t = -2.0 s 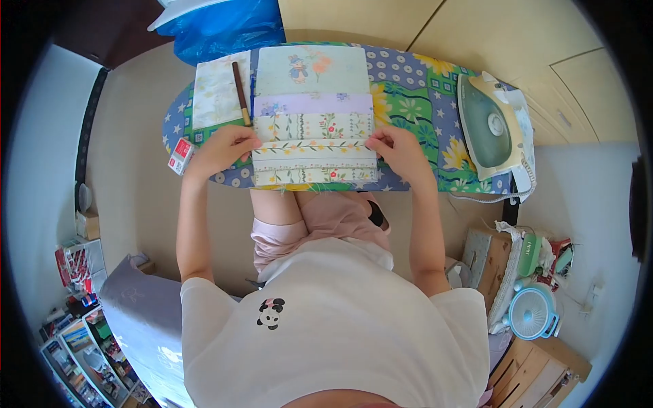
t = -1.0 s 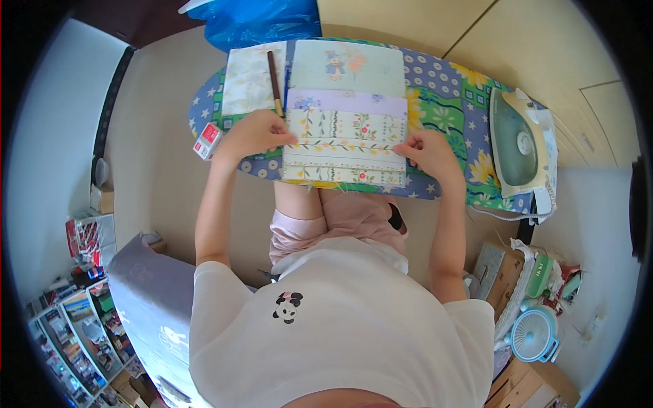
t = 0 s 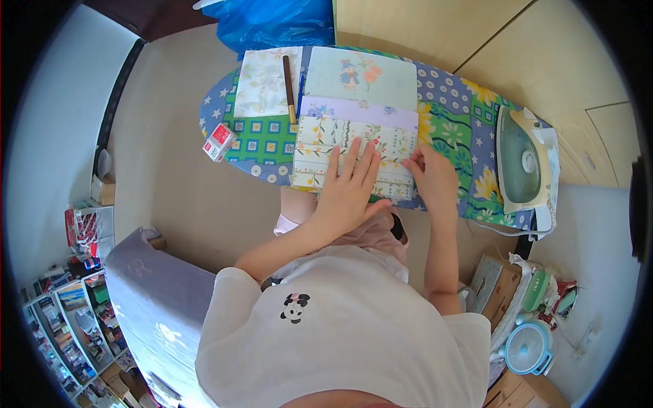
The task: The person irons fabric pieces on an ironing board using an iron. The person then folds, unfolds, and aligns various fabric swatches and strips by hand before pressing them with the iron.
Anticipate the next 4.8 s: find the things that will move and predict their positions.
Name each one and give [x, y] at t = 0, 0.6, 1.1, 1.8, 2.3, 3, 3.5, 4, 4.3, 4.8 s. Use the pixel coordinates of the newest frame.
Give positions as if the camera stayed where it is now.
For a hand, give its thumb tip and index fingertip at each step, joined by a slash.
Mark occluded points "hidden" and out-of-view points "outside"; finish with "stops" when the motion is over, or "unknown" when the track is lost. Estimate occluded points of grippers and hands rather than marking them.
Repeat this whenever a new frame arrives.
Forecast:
white floral fabric strip: [354, 165] [354, 165] [365, 157] [380, 184] [375, 189] [376, 196] [379, 198] [386, 207] [387, 207] [396, 209]
left hand: [381, 198]/[378, 156] [374, 198]/[367, 153] [328, 164]/[330, 147] [371, 188]/[379, 164] [360, 178]/[369, 163] [368, 185]/[377, 163] [370, 190]/[378, 178] [383, 205]/[392, 190] [386, 202]/[391, 192] [395, 204]/[396, 157]
right hand: [405, 163]/[418, 162] [378, 181]/[386, 155] [403, 170]/[409, 149] [395, 187]/[403, 157] [386, 189]/[391, 171] [387, 194]/[391, 190] [392, 193]/[390, 194] [388, 203]/[392, 199] [388, 204]/[394, 201] [416, 186]/[420, 184]

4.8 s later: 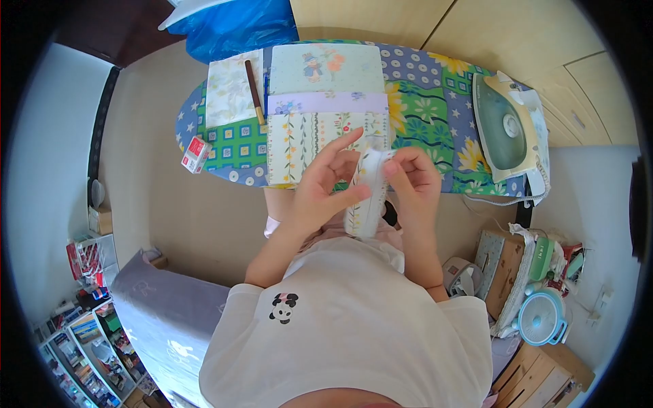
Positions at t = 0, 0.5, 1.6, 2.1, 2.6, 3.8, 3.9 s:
white floral fabric strip: [368, 192] [368, 149] [366, 161] [399, 144] [422, 149] stops
left hand: [366, 187]/[361, 139] [366, 163]/[353, 117] [323, 153]/[330, 133] [347, 153]/[358, 145] [402, 165]/[401, 157] [391, 153]/[375, 148] [391, 155]/[377, 147]
right hand: [385, 165]/[389, 163] [388, 174]/[395, 136] [413, 187]/[413, 153] [440, 173]/[438, 166] [447, 168]/[453, 165] [444, 163]/[455, 166] [444, 163]/[455, 166]

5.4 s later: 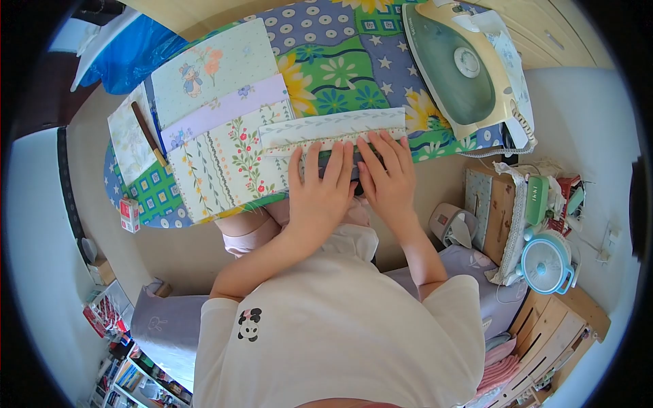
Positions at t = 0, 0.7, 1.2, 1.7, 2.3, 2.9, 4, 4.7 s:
white floral fabric strip: [333, 131] [330, 132] [329, 133] [341, 105] [343, 103] [351, 103] [353, 100] [350, 96]
stack of patterned fabric swatches: [228, 117] [228, 117] [228, 117] [208, 124] stops
left hand: [347, 185]/[348, 147] [314, 182]/[307, 151] [301, 190]/[291, 157] [246, 157]/[225, 125] [343, 159]/[337, 121] [350, 162]/[336, 117] [371, 172]/[357, 117] [386, 164]/[371, 108]
right hand: [361, 164]/[361, 142] [345, 178]/[344, 146] [343, 184]/[342, 147] [351, 157]/[354, 118] [351, 160]/[356, 119] [357, 159]/[365, 119] [366, 156]/[382, 115] [374, 148]/[392, 112]

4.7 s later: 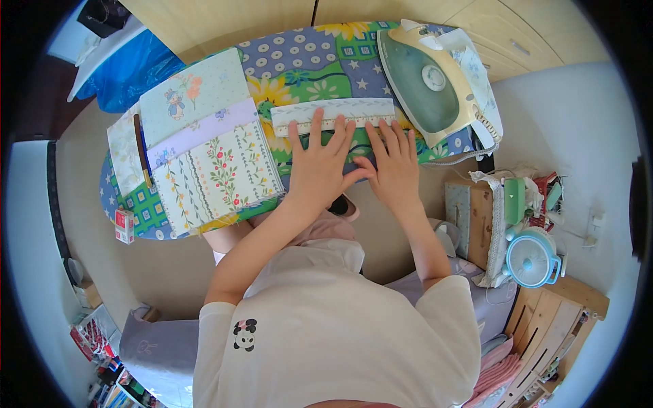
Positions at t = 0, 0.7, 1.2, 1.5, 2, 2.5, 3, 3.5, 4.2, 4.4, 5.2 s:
white floral fabric strip: [333, 114] [331, 112] [332, 111] [331, 105] [325, 98] stops
green and cream iron: [426, 83] [426, 83] [426, 83] [427, 83] [417, 88] [410, 100] [407, 101] [416, 94] [410, 100] stops
left hand: [366, 173]/[351, 124] [373, 166]/[359, 125] [374, 166]/[363, 125] [375, 157]/[364, 116] [375, 143]/[359, 105] [375, 143]/[358, 106] [373, 142]/[353, 104] [373, 141]/[353, 103] [374, 141]/[358, 104] [374, 142]/[358, 105] [333, 153]/[315, 112]
right hand: [355, 161]/[369, 126] [364, 156]/[375, 124] [415, 122]/[426, 94] [424, 60]/[437, 35] [416, 64]/[428, 31] [404, 82]/[416, 49] [403, 83]/[413, 50] [412, 75]/[424, 43] [408, 85]/[419, 49] stops

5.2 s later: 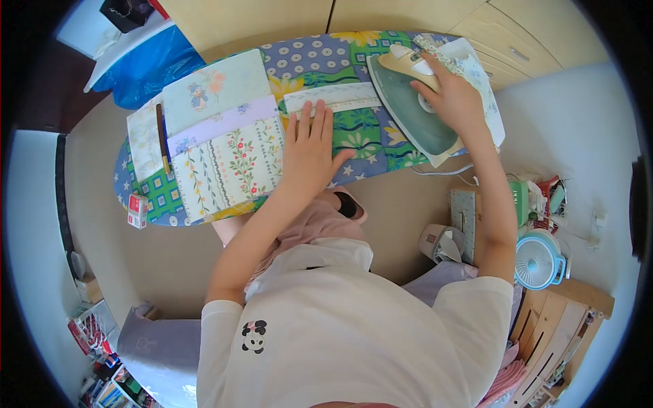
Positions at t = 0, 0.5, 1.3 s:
left hand: [347, 148]/[331, 109] [294, 128]/[304, 118] [289, 132]/[301, 116]

